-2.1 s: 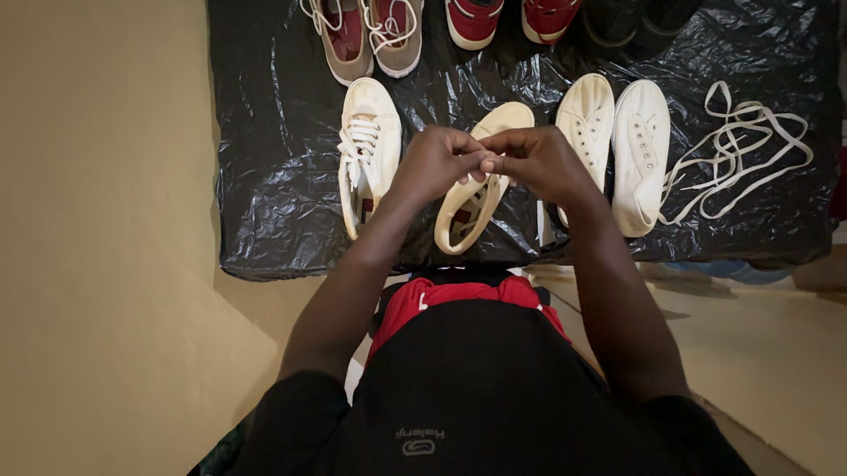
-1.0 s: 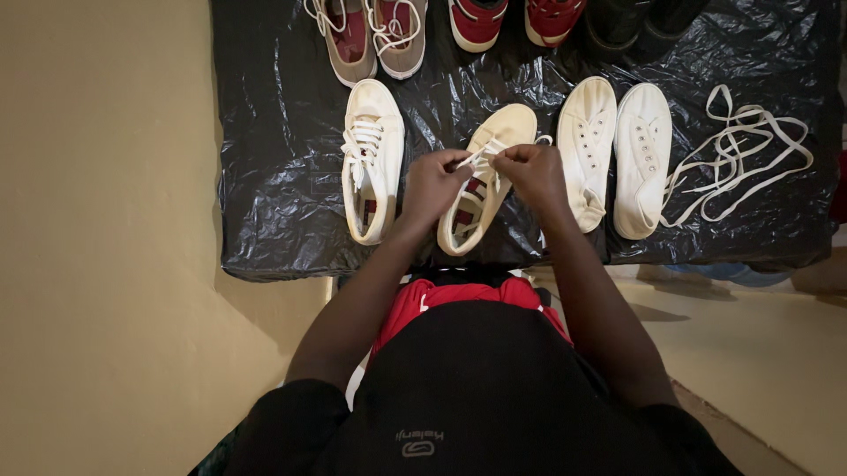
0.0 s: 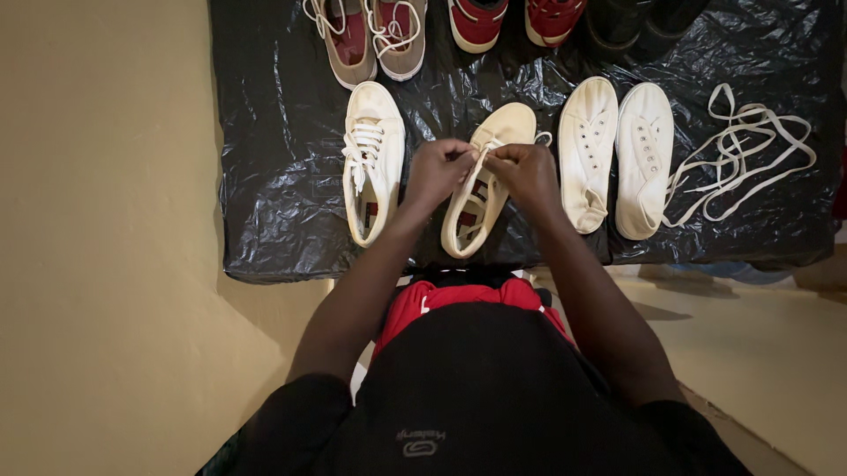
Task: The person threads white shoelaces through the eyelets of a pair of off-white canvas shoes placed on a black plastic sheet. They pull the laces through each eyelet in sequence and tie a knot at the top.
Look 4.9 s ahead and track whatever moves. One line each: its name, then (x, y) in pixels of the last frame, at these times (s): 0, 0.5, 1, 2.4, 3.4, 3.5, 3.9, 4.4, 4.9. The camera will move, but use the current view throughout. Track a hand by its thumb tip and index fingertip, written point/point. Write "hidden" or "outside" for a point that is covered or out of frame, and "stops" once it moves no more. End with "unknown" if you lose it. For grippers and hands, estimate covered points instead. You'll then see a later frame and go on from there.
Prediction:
white shoelace: (486, 155) (488, 116) (536, 102) (520, 172) (491, 173) (498, 172) (529, 156) (558, 144) (509, 100)
left hand: (473, 155)/(473, 155) (457, 96)/(475, 96) (479, 133)/(484, 135) (478, 171)/(479, 146) (469, 177)/(462, 154) (465, 177)/(458, 154) (462, 178)/(455, 162) (543, 133)/(564, 114) (458, 56)/(458, 82)
right hand: (485, 161)/(488, 159) (481, 157)/(481, 127) (682, 64)/(655, 69) (581, 222)/(576, 194) (534, 192)/(525, 199) (552, 193)/(544, 205) (714, 173)/(698, 179) (604, 135)/(580, 147) (599, 145)/(584, 164)

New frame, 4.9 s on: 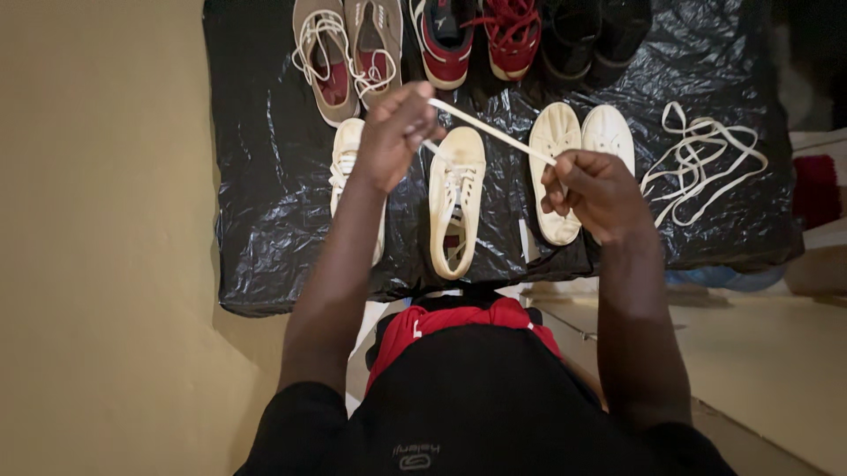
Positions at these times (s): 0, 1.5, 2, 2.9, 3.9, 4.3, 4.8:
white shoelace: (476, 124) (465, 168) (464, 171) (460, 179) (455, 177) (416, 170) (467, 182)
left hand: (427, 88)/(430, 110) (459, 208)/(463, 189) (464, 197)/(466, 186) (389, 175)/(391, 173) (355, 151)/(364, 158) (281, 140)/(300, 165) (468, 216)/(448, 195)
right hand: (562, 161)/(551, 178) (480, 188)/(474, 181) (477, 193)/(473, 178) (514, 184)/(515, 181) (495, 200)/(494, 174) (476, 203)/(482, 167) (471, 212)/(487, 170)

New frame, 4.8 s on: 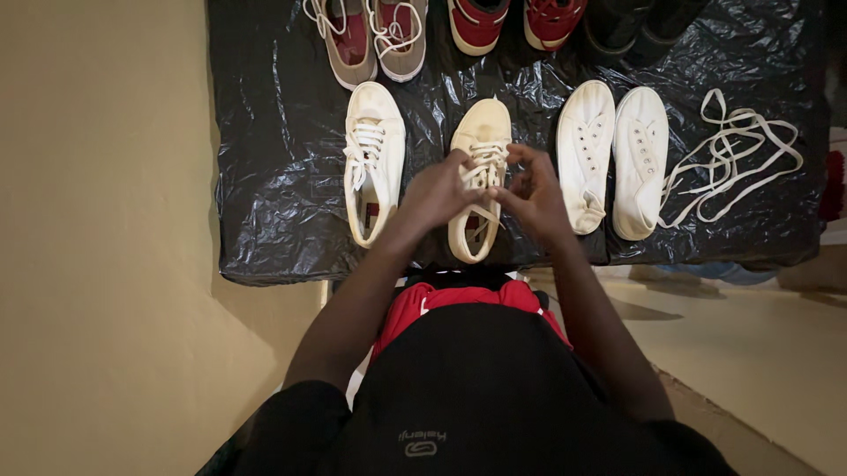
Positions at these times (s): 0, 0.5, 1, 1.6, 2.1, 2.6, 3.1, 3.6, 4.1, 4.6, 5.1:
white shoelace: (486, 161) (480, 166) (481, 165) (467, 165) (443, 158) (488, 154) (505, 150) (485, 157) (479, 156) (467, 155) (467, 166)
left hand: (484, 198)/(464, 173) (466, 193)/(444, 183) (465, 189)/(451, 169) (444, 154)/(448, 171) (356, 98)/(377, 112) (483, 198)/(448, 139) (480, 203)/(463, 168) (464, 176)/(459, 161) (461, 173)/(459, 166) (457, 172)/(461, 167) (460, 171)/(465, 173)
right hand: (488, 194)/(509, 149) (495, 190)/(515, 159) (499, 191)/(513, 177) (484, 198)/(507, 155) (479, 182)/(472, 177) (530, 70)/(521, 94) outside (523, 142)/(515, 150) (480, 180)/(489, 160) (466, 176)/(469, 169) (470, 169)/(463, 162)

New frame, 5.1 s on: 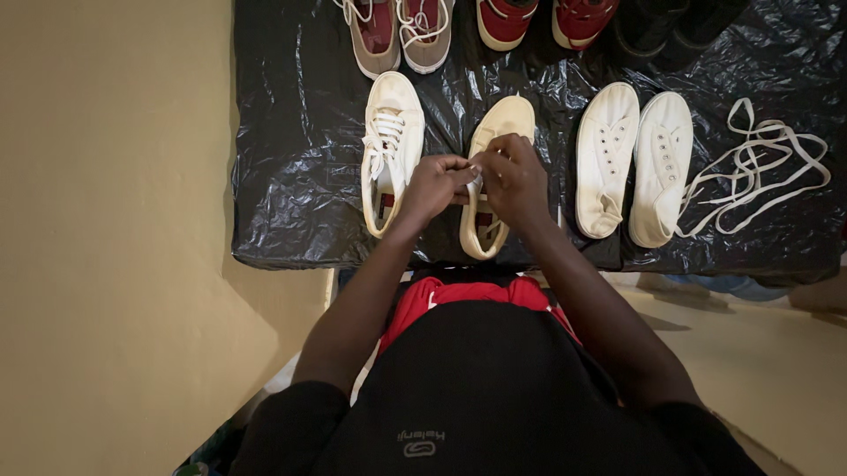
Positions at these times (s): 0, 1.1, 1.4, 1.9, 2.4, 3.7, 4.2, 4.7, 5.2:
white shoelace: (482, 164) (489, 153) (495, 153) (497, 160) (482, 159) (499, 166) (499, 169) (505, 151) (530, 148)
left hand: (474, 169)/(479, 171) (477, 165)/(479, 165) (465, 146)/(469, 153) (437, 187)/(427, 171) (335, 86)/(354, 71) (482, 189)/(477, 164) (472, 178)/(469, 189) (514, 146)/(512, 127) (502, 200)/(496, 139)
right hand: (485, 167)/(479, 160) (492, 168)/(496, 160) (498, 166)/(509, 141) (542, 177)/(572, 121) (503, 194)/(541, 144) (517, 193)/(530, 182) (504, 205)/(527, 173) (490, 176)/(494, 150) (603, 79)/(593, 99)

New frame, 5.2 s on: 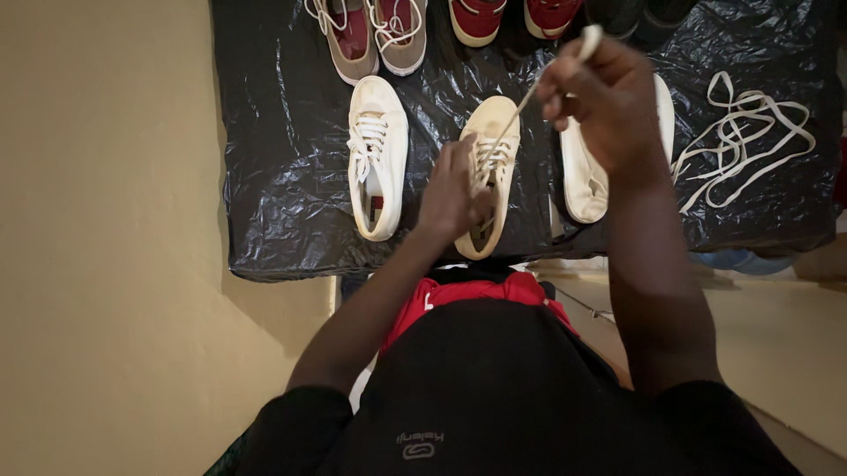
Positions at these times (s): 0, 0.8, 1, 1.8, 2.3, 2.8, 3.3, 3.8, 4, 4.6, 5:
white shoelace: (504, 138) (525, 153) (532, 150) (517, 132) (498, 141) (500, 144) (500, 146) (498, 146) (502, 144) (487, 161) (489, 161)
left hand: (487, 193)/(475, 132) (474, 189)/(470, 152) (484, 174)/(483, 165) (484, 175)/(492, 160) (492, 179)/(489, 165) (488, 179)/(490, 162) (490, 183)/(493, 165) (491, 178)/(491, 166) (486, 178)/(488, 171) (442, 154)/(444, 150) (460, 173)/(449, 181)
right hand: (567, 61)/(560, 82) (676, 127)/(664, 113) (780, 136)/(703, 105) (646, 151)/(593, 125) (533, 148)/(534, 134) (529, 143)/(540, 115) (522, 147)/(541, 117) (505, 167)/(526, 128) (524, 162)/(558, 117) (528, 177)/(534, 175) (534, 161)/(544, 164)

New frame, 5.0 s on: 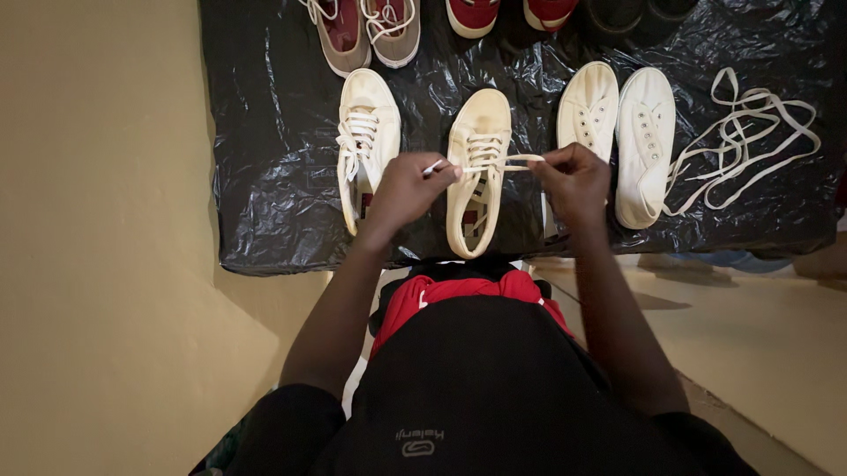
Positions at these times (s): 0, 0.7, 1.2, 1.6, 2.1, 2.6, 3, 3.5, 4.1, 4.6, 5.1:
off-white canvas shoe: (478, 173) (478, 173) (486, 171) (481, 163) (492, 139) (493, 158) (494, 178) (493, 178) stops
white shoelace: (488, 160) (474, 156) (490, 150) (483, 150) (489, 138) (493, 153) (494, 165) (495, 161) (490, 153) (482, 154) (497, 162)
left hand: (459, 173)/(447, 180) (377, 131)/(382, 153) (485, 184)/(459, 111) (460, 183)/(447, 136) (473, 156)/(451, 114) (476, 172)/(474, 128) (478, 189)/(475, 164) (469, 181)/(468, 174) (448, 157)/(446, 148) (435, 143)/(449, 118) (504, 158)/(493, 138)
right hand: (534, 161)/(545, 164) (501, 168)/(506, 165) (499, 190)/(523, 154) (514, 181)/(523, 173) (521, 180)/(537, 160) (519, 182)/(533, 167) (516, 190)/(530, 174) (496, 197)/(530, 163) (520, 157)/(524, 153) (509, 177)/(522, 133) (507, 147)/(500, 156)

